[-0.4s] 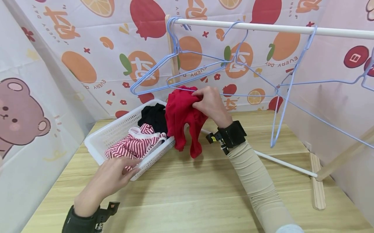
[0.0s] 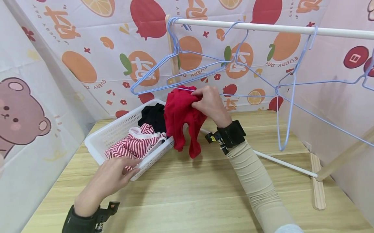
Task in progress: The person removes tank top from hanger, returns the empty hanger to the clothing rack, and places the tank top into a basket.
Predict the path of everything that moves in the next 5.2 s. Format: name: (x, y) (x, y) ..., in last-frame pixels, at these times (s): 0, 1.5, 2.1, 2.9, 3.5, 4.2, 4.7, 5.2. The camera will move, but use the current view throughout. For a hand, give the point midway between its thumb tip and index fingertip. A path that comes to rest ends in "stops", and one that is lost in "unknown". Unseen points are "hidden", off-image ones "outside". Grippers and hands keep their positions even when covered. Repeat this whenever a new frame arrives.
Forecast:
red tank top: (183, 113) (175, 113) (170, 114) (165, 114) (160, 115) (155, 115) (151, 114) (145, 113)
right hand: (181, 97) (171, 96) (166, 96) (160, 96) (154, 95) (149, 96) (144, 93) (139, 91)

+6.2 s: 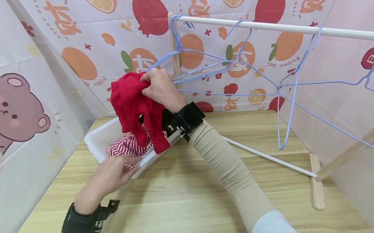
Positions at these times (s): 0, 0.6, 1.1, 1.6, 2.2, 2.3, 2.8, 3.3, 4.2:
red tank top: (135, 106) (129, 103) (124, 102) (121, 103) (125, 110) (126, 111) (127, 119) (126, 124) (127, 131)
right hand: (129, 83) (123, 80) (118, 80) (113, 83) (116, 90) (117, 91) (117, 99) (116, 105) (114, 112)

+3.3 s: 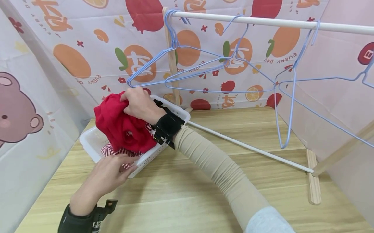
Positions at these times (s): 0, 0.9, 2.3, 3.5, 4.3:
red tank top: (122, 124) (122, 131) (123, 136) stops
right hand: (111, 104) (109, 112) (111, 120) (110, 122) (116, 111)

